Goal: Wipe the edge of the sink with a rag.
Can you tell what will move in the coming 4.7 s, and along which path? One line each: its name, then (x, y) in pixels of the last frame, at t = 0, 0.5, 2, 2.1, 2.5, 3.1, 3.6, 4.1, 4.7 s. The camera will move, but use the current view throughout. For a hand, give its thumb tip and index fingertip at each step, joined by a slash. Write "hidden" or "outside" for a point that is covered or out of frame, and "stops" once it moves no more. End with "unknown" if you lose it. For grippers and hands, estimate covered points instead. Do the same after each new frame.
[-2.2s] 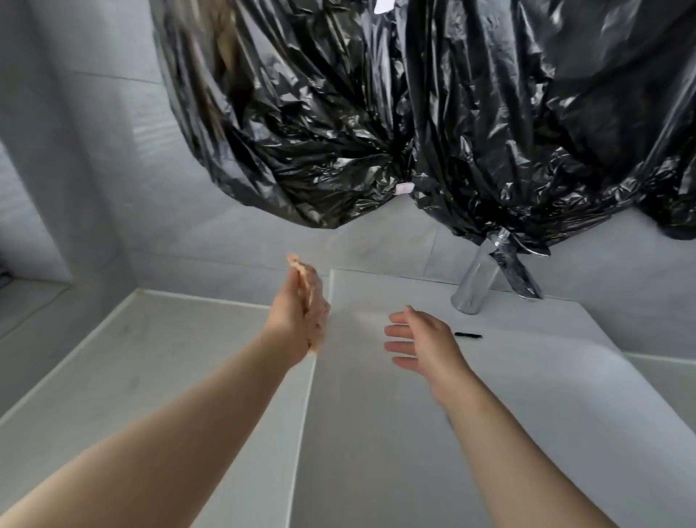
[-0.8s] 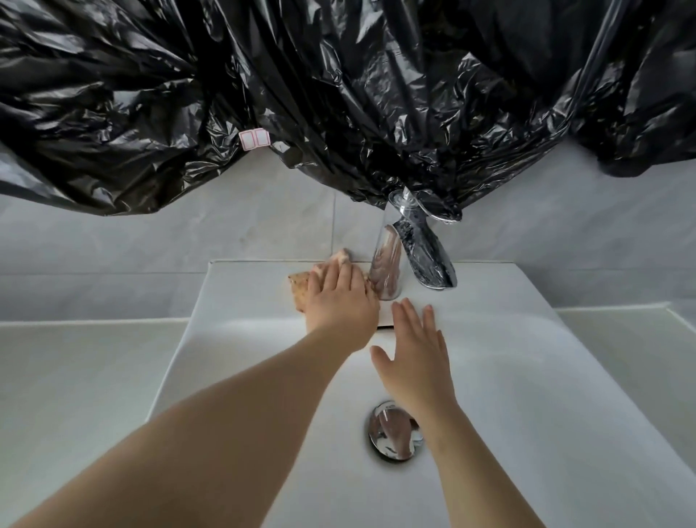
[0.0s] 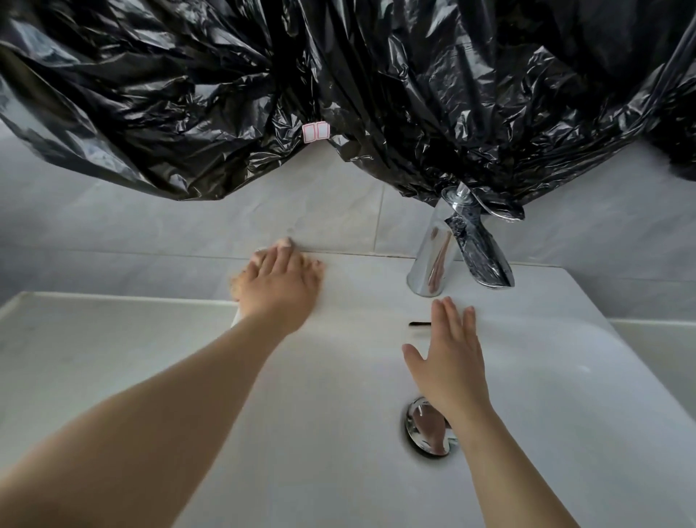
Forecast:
peach patterned rag: (272, 270) (276, 271) (277, 270) (271, 278) (273, 274) (277, 267) (265, 282) (250, 313) (246, 310)
left hand: (309, 265)/(293, 249) (302, 272)/(289, 252) (275, 254)/(276, 268) (263, 261)/(265, 285) unknown
right hand: (409, 334)/(440, 291) (394, 337)/(409, 314) (303, 286)/(303, 262) (303, 288)/(303, 263) (304, 288)/(304, 263) (303, 288)/(305, 264) (305, 290)/(306, 264) (282, 290)/(289, 272) (278, 290)/(283, 268)

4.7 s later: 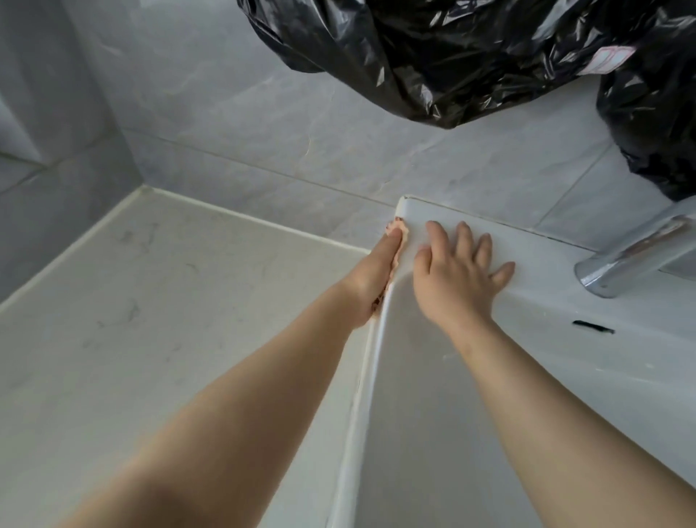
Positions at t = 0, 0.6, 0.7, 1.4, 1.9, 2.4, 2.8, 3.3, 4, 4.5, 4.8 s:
peach patterned rag: (391, 261) (391, 298) (395, 307) (380, 302) (386, 345) (372, 387) (383, 381) (352, 402) (363, 377) (359, 401) (352, 421)
left hand: (405, 229)/(429, 253) (393, 274)/(417, 277) (400, 279)/(418, 284) (378, 286)/(412, 304) (391, 315)/(407, 294) (388, 337)/(398, 324) (395, 332)/(413, 359) (367, 362)/(418, 383) (371, 331)/(419, 364) (364, 356)/(424, 389) (364, 378)/(418, 414)
right hand: (429, 247)/(431, 224) (429, 249)/(432, 224) (429, 250)/(432, 225) (424, 256)/(430, 227) (399, 337)/(402, 294) (397, 375)/(404, 334) (392, 379)/(403, 338) (392, 378)/(401, 338) (392, 405)/(408, 363) stops

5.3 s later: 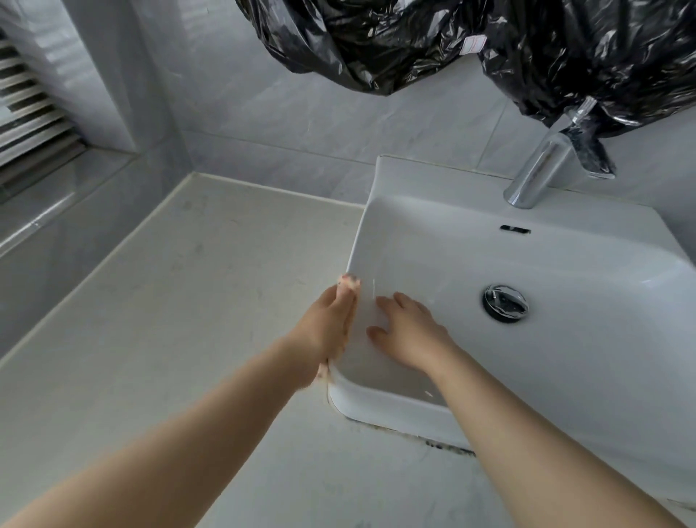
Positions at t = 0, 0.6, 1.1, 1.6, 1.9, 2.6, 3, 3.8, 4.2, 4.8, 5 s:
peach patterned rag: (347, 316) (340, 317) (335, 309) (336, 359) (334, 316) (343, 396) (353, 404) (338, 353) (384, 392) (352, 375) (369, 374)
left hand: (352, 273)/(368, 300) (347, 280)/(375, 318) (341, 290)/(382, 320) (343, 309)/(360, 309) (335, 293)/(378, 319) (332, 318)/(368, 335) (339, 342)/(374, 349) (400, 384)/(395, 357) (420, 403)/(435, 391) (370, 397)/(380, 373) (379, 389)/(386, 361)
right hand: (369, 323)/(377, 297) (366, 324)/(375, 301) (366, 325)/(375, 301) (356, 334)/(371, 308) (358, 330)/(371, 307) (358, 335)/(370, 310) (361, 345)/(361, 328) (402, 391)/(413, 394) (438, 402)/(446, 409) (465, 404)/(459, 402) (469, 406)/(463, 405)

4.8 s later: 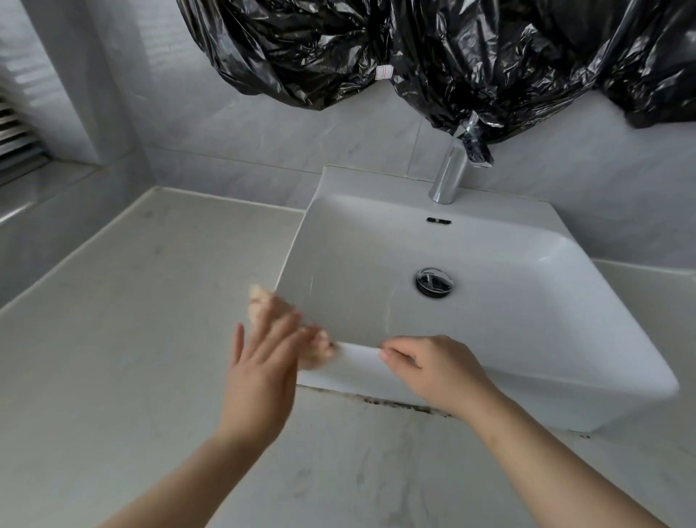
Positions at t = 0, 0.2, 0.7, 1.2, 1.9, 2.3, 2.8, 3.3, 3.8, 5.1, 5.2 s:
peach patterned rag: (288, 327) (303, 325) (327, 358) (337, 360) (341, 365) (397, 367) (367, 357) (396, 348) (431, 380) (471, 383) (470, 385)
left hand: (303, 343)/(314, 325) (311, 335)/(319, 315) (288, 333)/(330, 326) (302, 335)/(346, 323) (316, 328)/(334, 325) (353, 350)/(390, 345) (354, 340)/(356, 338) (354, 333)/(388, 347) (387, 346)/(406, 361) (444, 366)/(464, 380) (429, 368)/(432, 373)
right hand: (383, 343)/(383, 349) (386, 344)/(386, 350) (423, 349)/(435, 367) (429, 353)/(435, 371) (430, 348)/(428, 357) (479, 352)/(487, 374) (480, 348)/(505, 384) (488, 352)/(499, 375) (491, 353)/(501, 377) (495, 393)/(500, 364) (505, 387)/(517, 371)

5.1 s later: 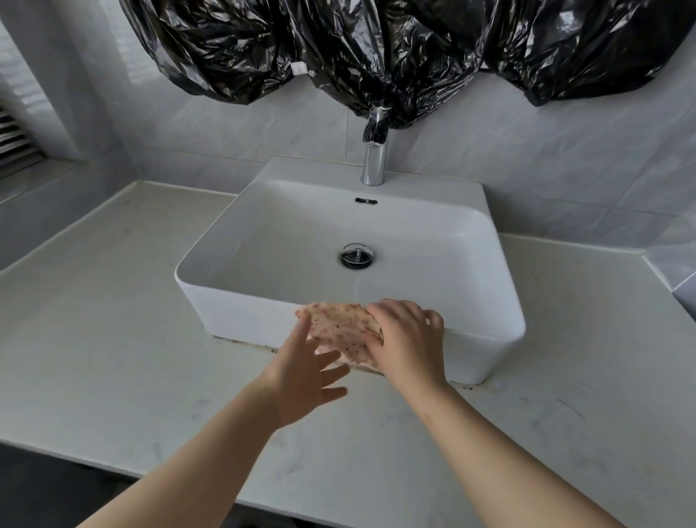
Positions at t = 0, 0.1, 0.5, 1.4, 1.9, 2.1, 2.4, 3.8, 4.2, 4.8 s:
peach patterned rag: (341, 330) (340, 331) (354, 325) (381, 328) (409, 349) (334, 338) (394, 356) (354, 329) (378, 335) (409, 342)
left hand: (310, 312)/(338, 328) (300, 315)/(307, 321) (301, 308)/(308, 312) (292, 301)/(307, 311) (298, 303)/(309, 310) (299, 303)/(308, 310) (302, 303)/(309, 311) (344, 309)/(338, 315) (346, 311)/(345, 313) (338, 308)/(331, 323)
right hand: (367, 341)/(372, 315) (378, 337)/(381, 320) (319, 347)/(316, 334) (351, 338)/(357, 341) (371, 356)/(373, 366) (303, 347)/(295, 345) (358, 361)/(352, 358) (373, 311)/(377, 313) unknown

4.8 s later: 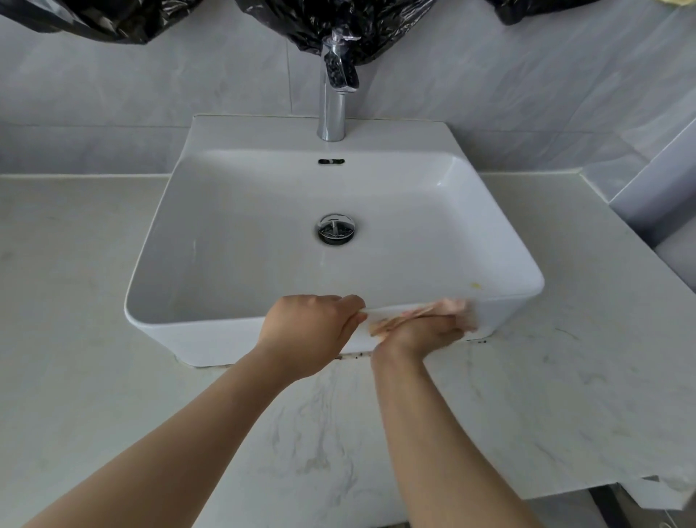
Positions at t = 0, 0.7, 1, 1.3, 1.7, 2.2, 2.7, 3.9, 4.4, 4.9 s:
peach patterned rag: (424, 315) (458, 318) (472, 310) (528, 302) (526, 285) (517, 266) (507, 213) (471, 195) (474, 189) (466, 162)
left hand: (358, 306)/(347, 321) (358, 305)/(352, 315) (374, 299)/(379, 295) (454, 292)/(452, 289) (484, 287)/(481, 294) (475, 272)/(462, 246) (465, 226)/(445, 215) (457, 207)/(431, 195) stops
right hand: (466, 309)/(455, 305) (472, 309)/(467, 300) (516, 299)/(486, 285) (520, 254)/(514, 272) (514, 238)/(517, 253) (509, 229)/(476, 233) (497, 201)/(478, 204) (471, 173)/(443, 182) (462, 176)/(447, 181) (451, 155)/(442, 162)

